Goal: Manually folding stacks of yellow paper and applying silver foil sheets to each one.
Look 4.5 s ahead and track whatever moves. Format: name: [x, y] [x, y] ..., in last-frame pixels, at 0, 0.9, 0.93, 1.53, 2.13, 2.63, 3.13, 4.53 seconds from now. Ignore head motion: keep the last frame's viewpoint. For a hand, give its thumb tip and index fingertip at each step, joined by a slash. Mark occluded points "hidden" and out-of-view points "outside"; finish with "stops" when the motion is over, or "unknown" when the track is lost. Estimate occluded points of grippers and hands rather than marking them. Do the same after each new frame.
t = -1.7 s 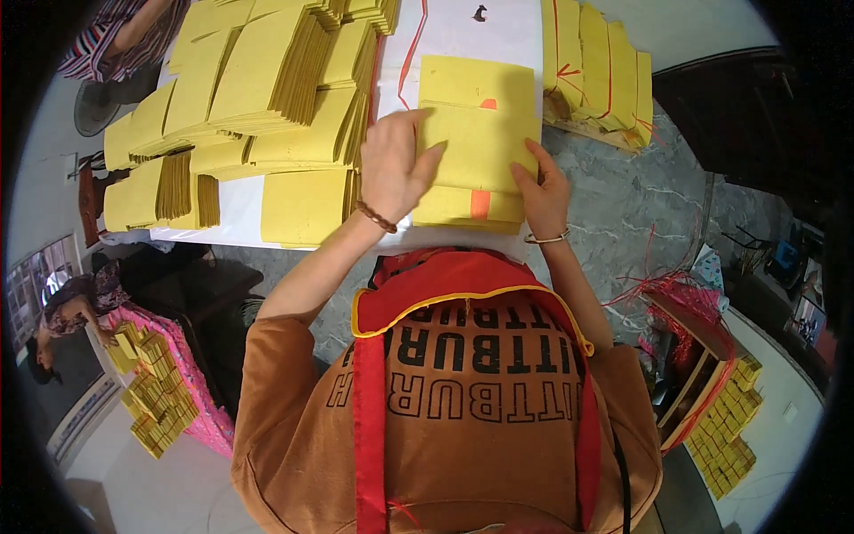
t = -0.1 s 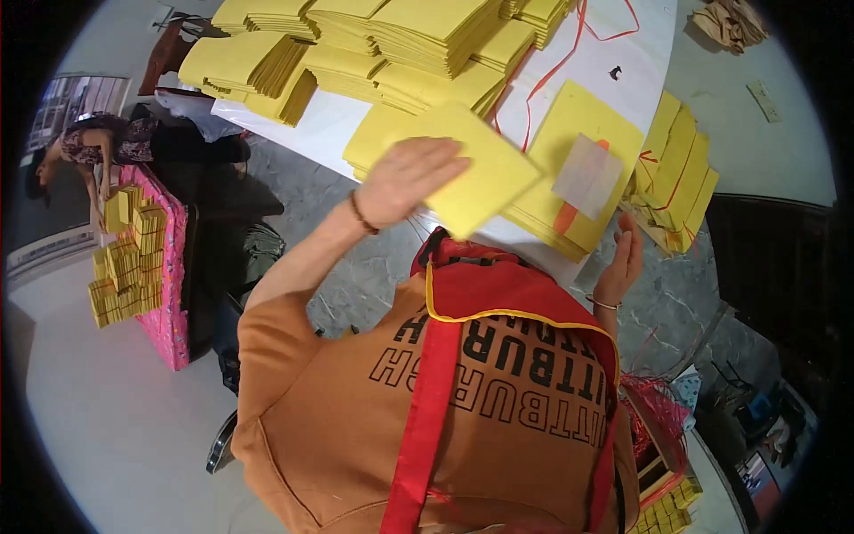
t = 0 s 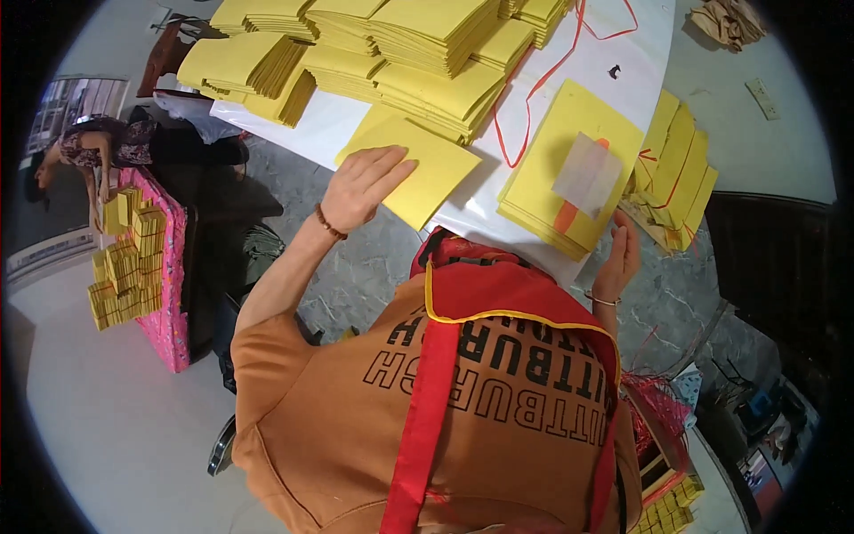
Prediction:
yellow paper with silver foil: [411, 167] [407, 149] [407, 148] [400, 142] stops
left hand: [387, 180]/[413, 159] [386, 189]/[417, 142] [392, 187]/[424, 142] [543, 218]/[551, 204] [551, 199]/[548, 197] [554, 186]/[548, 189] [540, 208]/[565, 213] [557, 195]/[563, 180]
right hand: [623, 229]/[618, 211] [605, 215]/[607, 206] [604, 214]/[606, 206] [597, 214]/[594, 205] [607, 209]/[594, 204] [592, 226]/[595, 208] [591, 223]/[593, 208] [594, 214]/[599, 202]

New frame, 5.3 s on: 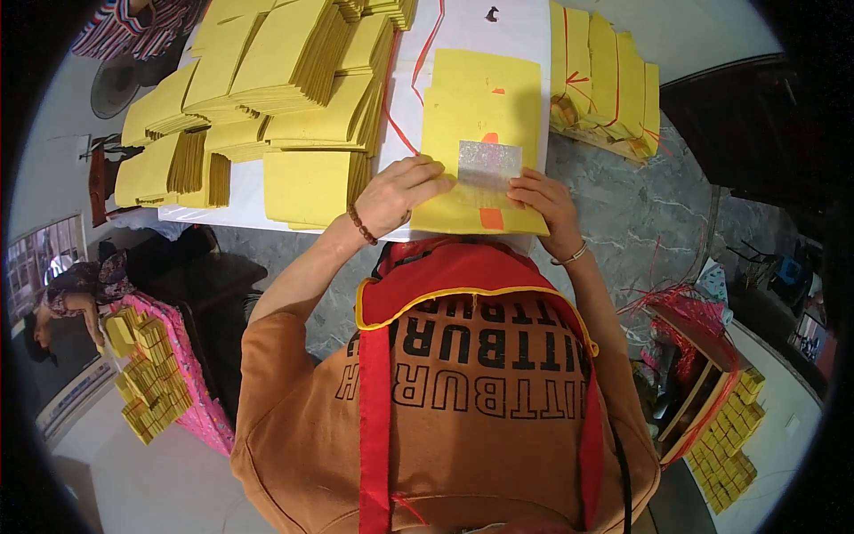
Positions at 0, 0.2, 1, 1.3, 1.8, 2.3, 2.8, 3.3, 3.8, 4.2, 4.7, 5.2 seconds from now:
yellow paper with silver foil: [482, 163] [483, 146] [480, 130] [480, 130] [483, 130] [480, 134] [483, 130] [303, 194] [324, 187] [308, 184] stops
left hand: [424, 194]/[449, 179] [433, 176]/[440, 159] [443, 133]/[442, 127] [445, 131]/[436, 121] [486, 141]/[487, 109] [489, 155]/[491, 120] [492, 158]/[503, 123] [302, 215]/[309, 188] [326, 224]/[335, 185] [345, 213]/[344, 178] [447, 198]/[457, 176] [449, 184]/[451, 174]
right hand: [519, 206]/[512, 192] [522, 192]/[518, 178] [517, 152]/[524, 132] [517, 154]/[525, 134] [517, 152]/[524, 133] [489, 197]/[501, 164] [535, 179]/[554, 147] [532, 178]/[535, 155] [533, 176]/[531, 164] [525, 175]/[523, 163] [523, 173]/[520, 162] [529, 166]/[520, 160]

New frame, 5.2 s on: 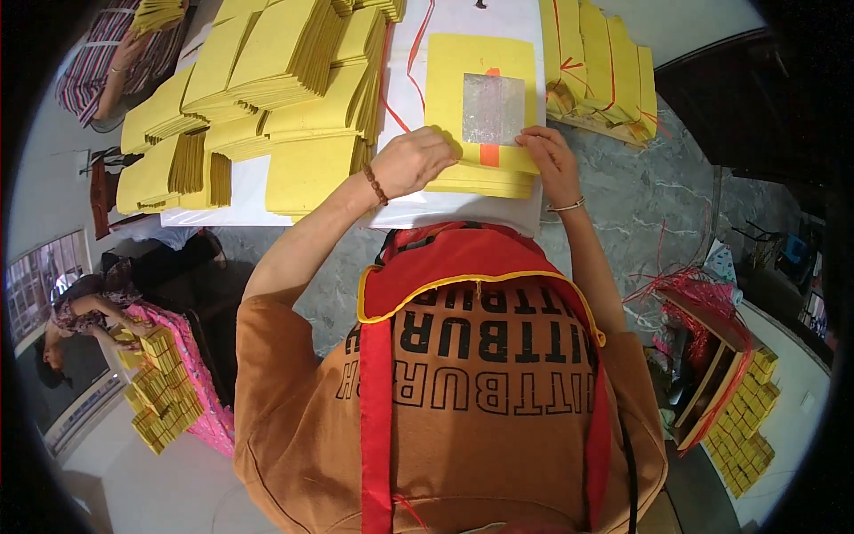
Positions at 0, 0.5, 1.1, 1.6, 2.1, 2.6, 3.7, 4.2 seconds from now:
yellow paper with silver foil: [482, 105] [481, 102] [483, 98] [489, 106] [490, 131] [488, 120] stops
left hand: [451, 165]/[452, 155] [447, 158]/[448, 155] [448, 148]/[445, 147] [432, 129]/[452, 114] [439, 139]/[436, 133] [445, 115]/[429, 122] [493, 139]/[494, 104] [484, 154]/[492, 117]
right hand: [530, 144]/[520, 140] [536, 136]/[521, 139] [520, 152]/[520, 139] [530, 139]/[531, 120] [519, 168]/[518, 153] [518, 144]/[525, 121] [518, 136]/[527, 116] [492, 177]/[505, 139]

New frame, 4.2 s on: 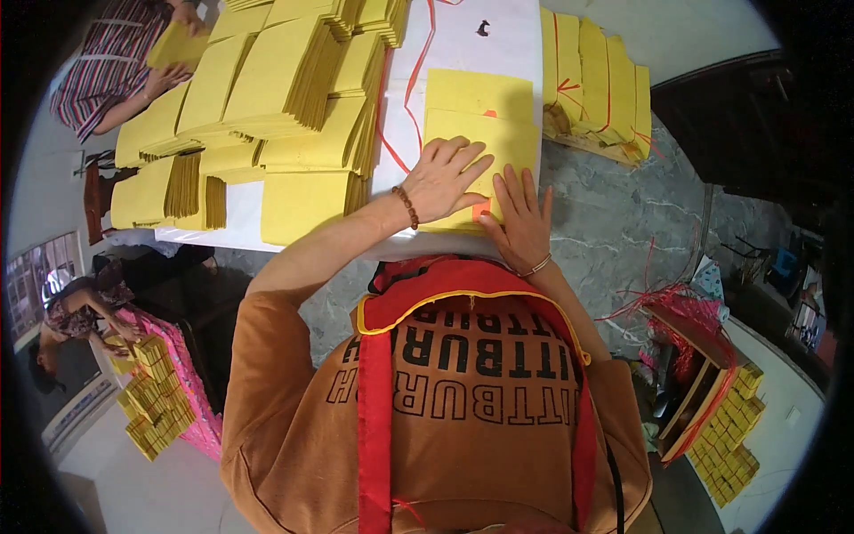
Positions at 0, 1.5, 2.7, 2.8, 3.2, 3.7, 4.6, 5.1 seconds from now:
yellow paper with silver foil: [480, 155] [314, 208] [306, 209] stops
yellow paper with silver foil: hidden [477, 149] [477, 149] [477, 148] [478, 139] [479, 139] [478, 138] [480, 169]
left hand: [480, 193]/[490, 157] [309, 247]/[319, 203] [456, 211]/[466, 195] [458, 210]/[469, 193] [456, 185]/[459, 174] [455, 174]/[457, 167] [453, 190]/[457, 176] [427, 194]/[437, 184]
right hand: [486, 215]/[501, 178] [521, 191]/[525, 167] [517, 190]/[512, 178] [519, 189]/[512, 179] [515, 199]/[513, 179] [509, 189]/[513, 173] [510, 186]/[513, 174] [522, 204]/[520, 195]

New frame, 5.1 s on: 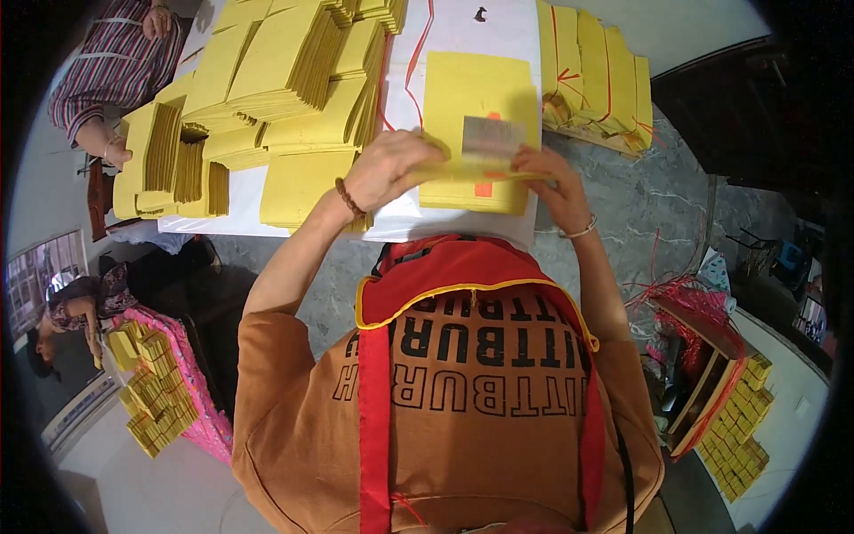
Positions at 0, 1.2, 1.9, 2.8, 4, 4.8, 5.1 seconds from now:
yellow paper with silver foil: [480, 142] [482, 131] [479, 129] [477, 129] [320, 174] [333, 180] [330, 188]
stack of folded yellow papers: [311, 192] [311, 192] [311, 192] [311, 192] [311, 192] [332, 189] [327, 197]
left hand: [428, 168]/[438, 158] [435, 140]/[425, 148] [437, 131]/[425, 127] [490, 156]/[495, 120] [295, 201]/[297, 171] [300, 187]/[306, 185] [306, 200]/[314, 189]
right hand: [524, 178]/[521, 169] [518, 136]/[521, 127] [519, 136]/[536, 122] [476, 183]/[499, 145] [476, 158]/[469, 134] [351, 194]/[371, 160] [355, 198]/[369, 164]

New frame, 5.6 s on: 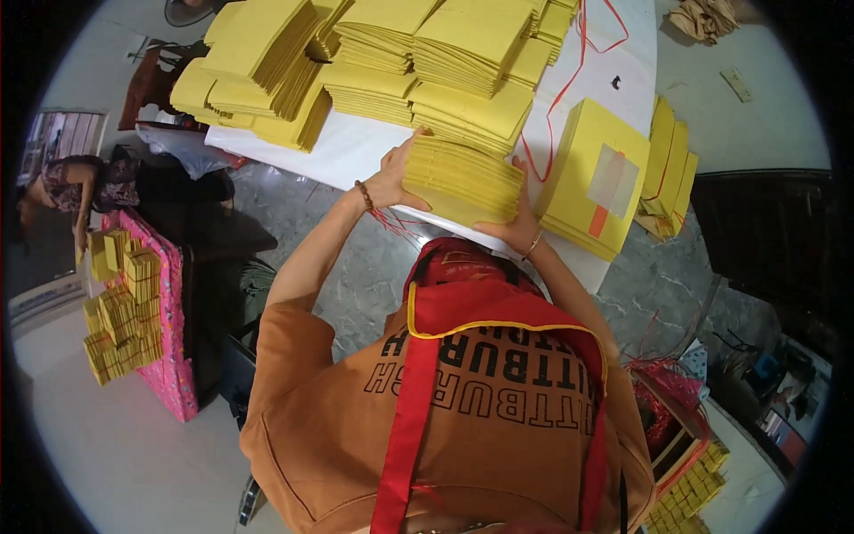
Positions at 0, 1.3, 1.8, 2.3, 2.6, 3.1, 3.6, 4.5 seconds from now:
stack of folded yellow papers: [462, 180] [456, 163] [477, 190] [487, 180] [554, 183] [632, 230] [655, 226] [636, 197]
left hand: [428, 210]/[423, 135] [441, 205]/[406, 132] [460, 211]/[438, 141] [464, 219]/[439, 153] [523, 217]/[504, 133] [591, 212]/[595, 182] [618, 213]/[618, 183] [633, 206]/[611, 153]
right hand: [473, 226]/[521, 159] [491, 230]/[505, 168] [476, 234]/[506, 166] [481, 228]/[501, 172] [579, 200]/[561, 169] unknown

